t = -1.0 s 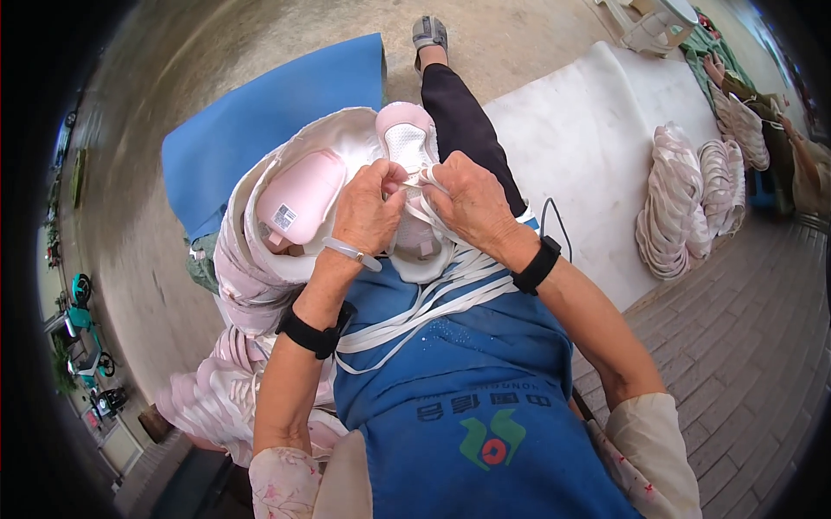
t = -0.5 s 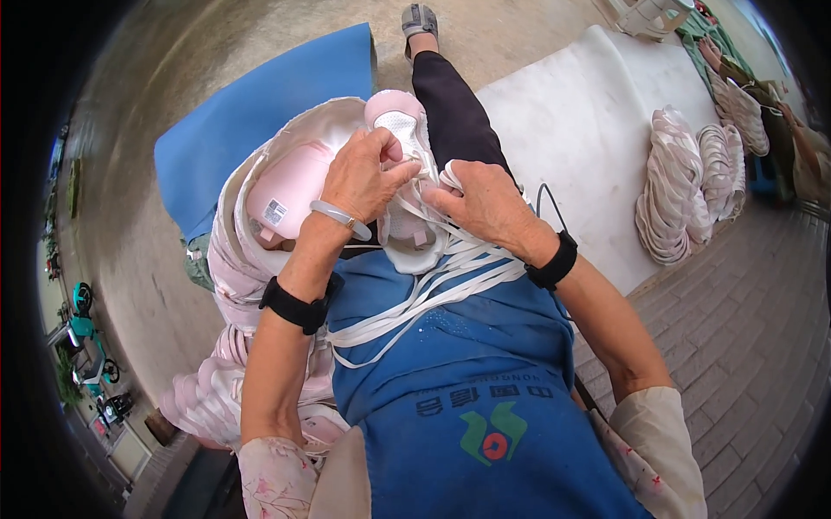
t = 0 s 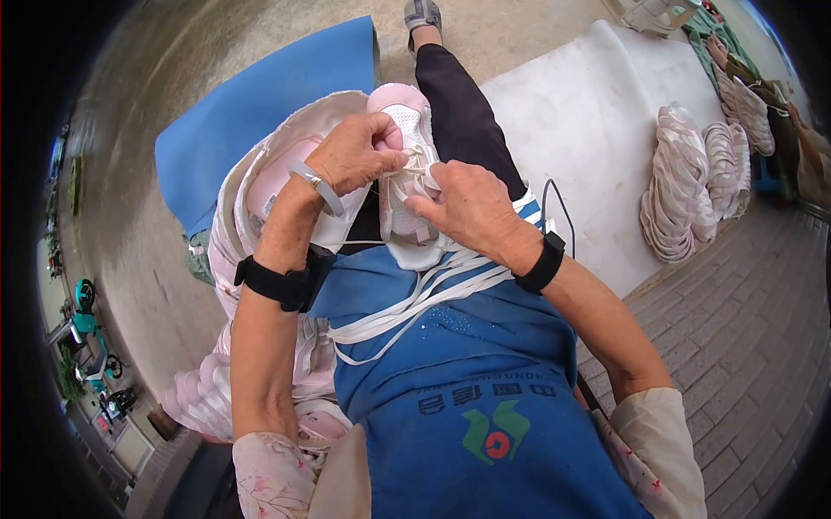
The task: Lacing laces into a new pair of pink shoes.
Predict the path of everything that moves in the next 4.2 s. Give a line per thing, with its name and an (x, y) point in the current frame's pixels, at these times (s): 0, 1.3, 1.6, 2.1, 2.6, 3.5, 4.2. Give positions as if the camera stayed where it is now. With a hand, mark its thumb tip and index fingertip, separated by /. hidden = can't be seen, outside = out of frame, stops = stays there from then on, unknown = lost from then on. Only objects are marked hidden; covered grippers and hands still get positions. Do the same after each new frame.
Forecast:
white shoelace: (419, 176) (412, 185) (410, 180) (424, 181) (420, 196) (363, 252) (427, 245)
left hand: (405, 153)/(392, 149) (409, 238)/(407, 249) (403, 216)/(415, 230) (413, 219)/(428, 208) (403, 234)/(424, 244) (332, 205)/(350, 206) (451, 284)/(451, 303)
right hand: (420, 201)/(440, 195) (430, 226)/(448, 215) (438, 209)/(448, 199) (455, 221)/(461, 218) (446, 230)/(460, 234) (489, 343)/(467, 335) (464, 266)/(457, 259)

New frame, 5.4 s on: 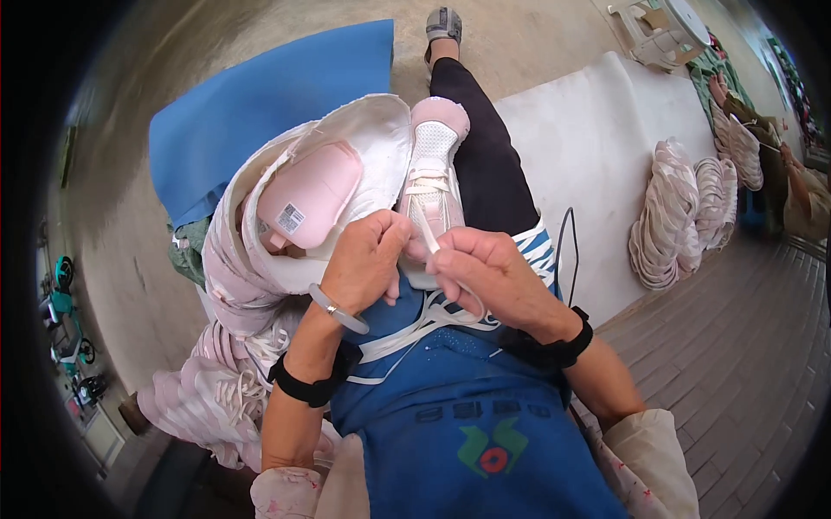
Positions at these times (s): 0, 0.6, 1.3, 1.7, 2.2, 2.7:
white shoelace: (425, 234) (427, 214) (418, 207) (431, 208) (425, 200) (432, 200)
left hand: (407, 223)/(408, 236) (384, 237)/(405, 249) (125, 393)/(126, 392) (196, 312)/(205, 276) (391, 211)/(390, 204) (407, 218)/(409, 207)
right hand: (453, 242)/(449, 264) (478, 259)/(474, 261) (548, 172)/(548, 191) (550, 180)/(546, 177) (518, 330)/(503, 321) (487, 225)/(493, 226)

